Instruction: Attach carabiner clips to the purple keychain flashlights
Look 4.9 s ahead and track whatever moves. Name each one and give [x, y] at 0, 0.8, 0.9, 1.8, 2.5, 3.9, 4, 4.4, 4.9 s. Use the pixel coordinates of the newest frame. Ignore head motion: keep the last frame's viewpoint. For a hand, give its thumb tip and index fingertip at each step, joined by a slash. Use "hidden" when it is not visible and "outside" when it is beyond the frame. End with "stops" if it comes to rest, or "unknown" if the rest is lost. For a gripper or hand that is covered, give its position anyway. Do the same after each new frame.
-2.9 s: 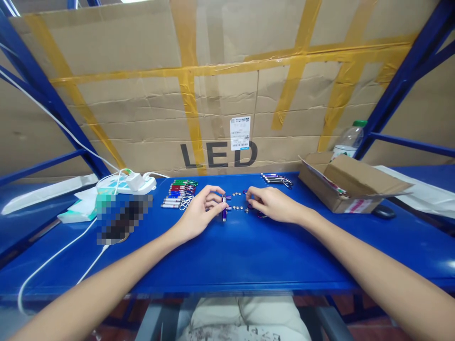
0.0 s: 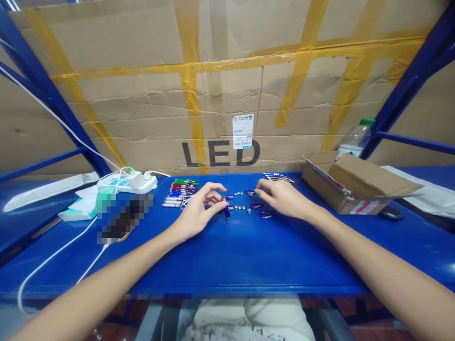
purple keychain flashlight: [227, 211] [234, 220] [234, 219] [236, 221] [236, 222] [236, 221] stops
left hand: [229, 203]/[225, 196] [230, 220]/[235, 218] [230, 220]/[238, 218] [232, 220]/[240, 217] [232, 221]/[237, 218] [231, 220]/[239, 217] [231, 220]/[238, 218] [230, 218]/[238, 216] [230, 219]/[233, 216]
right hand: [256, 191]/[259, 195] [256, 204]/[271, 210] [255, 204]/[268, 211] [249, 202]/[260, 209] [250, 202]/[260, 209] [250, 202]/[259, 209] [250, 202]/[259, 209] [250, 202]/[260, 209] [250, 200]/[257, 207]

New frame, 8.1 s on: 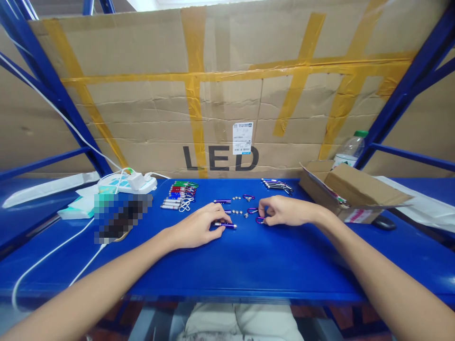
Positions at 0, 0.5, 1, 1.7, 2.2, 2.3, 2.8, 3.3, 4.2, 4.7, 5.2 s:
purple keychain flashlight: [228, 225] [226, 226] [221, 209] [224, 211] [226, 210] [225, 210] [225, 205] [225, 206] [227, 214] stops
purple carabiner clip: [260, 221] [255, 220] [246, 201] [246, 199] [243, 201] [243, 201] [242, 202] [243, 201] [242, 203] [239, 206] [237, 207]
left hand: [225, 227]/[234, 226] [223, 228]/[230, 227] [226, 215]/[230, 210] [229, 211]/[229, 209] [229, 210]/[224, 209] [230, 214]/[221, 209] [226, 204]/[227, 208] [228, 208]/[226, 208] [230, 217]/[230, 215] [231, 217]/[231, 215] [231, 217]/[233, 217]
right hand: [267, 223]/[264, 219] [257, 224]/[263, 223] [245, 205]/[253, 206] [244, 196]/[246, 201] [241, 204]/[242, 206] [241, 204]/[242, 206] [242, 204]/[242, 211] [242, 204]/[247, 213] [243, 209]/[248, 213] [242, 212]/[245, 216] [242, 213]/[243, 216]

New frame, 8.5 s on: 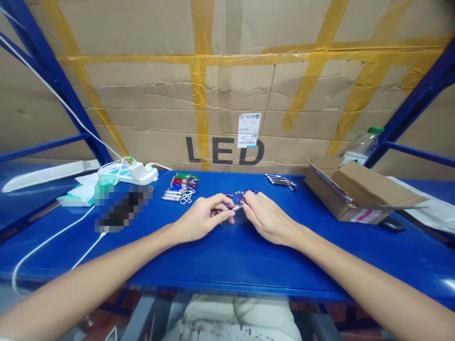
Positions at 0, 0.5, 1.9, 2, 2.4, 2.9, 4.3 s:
purple keychain flashlight: [232, 209] [233, 208] [229, 200] [229, 200] [228, 200] [224, 203] [227, 198]
left hand: [235, 212]/[234, 210] [234, 212]/[234, 209] [228, 198]/[228, 204] [227, 197]/[223, 210] [228, 198]/[224, 210] [230, 202]/[230, 202] [228, 201]/[226, 198]
right hand: [242, 204]/[247, 212] [243, 205]/[248, 214] [242, 205]/[241, 208] [243, 203]/[239, 205] [246, 198]/[241, 200] [247, 200]/[247, 203] [246, 199]/[255, 202]

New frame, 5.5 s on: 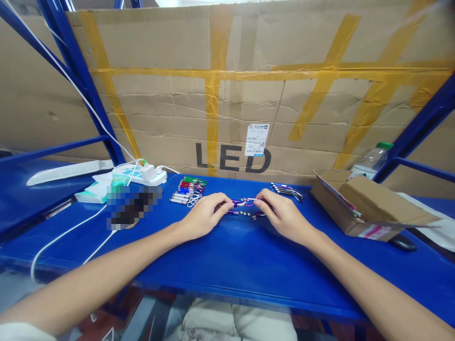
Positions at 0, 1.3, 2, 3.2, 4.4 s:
purple keychain flashlight: [236, 204] [236, 205] [236, 208] [240, 222] [239, 215]
purple carabiner clip: [250, 202] [253, 205] [252, 209] [249, 226] [254, 212]
left hand: [233, 203]/[231, 210] [234, 201]/[229, 213] [234, 205]/[231, 210] [237, 218]/[234, 217] [236, 220]/[231, 217]
right hand: [255, 200]/[260, 209] [257, 199]/[262, 210] [256, 202]/[264, 212] [248, 221]/[265, 231] [255, 206]/[260, 209]

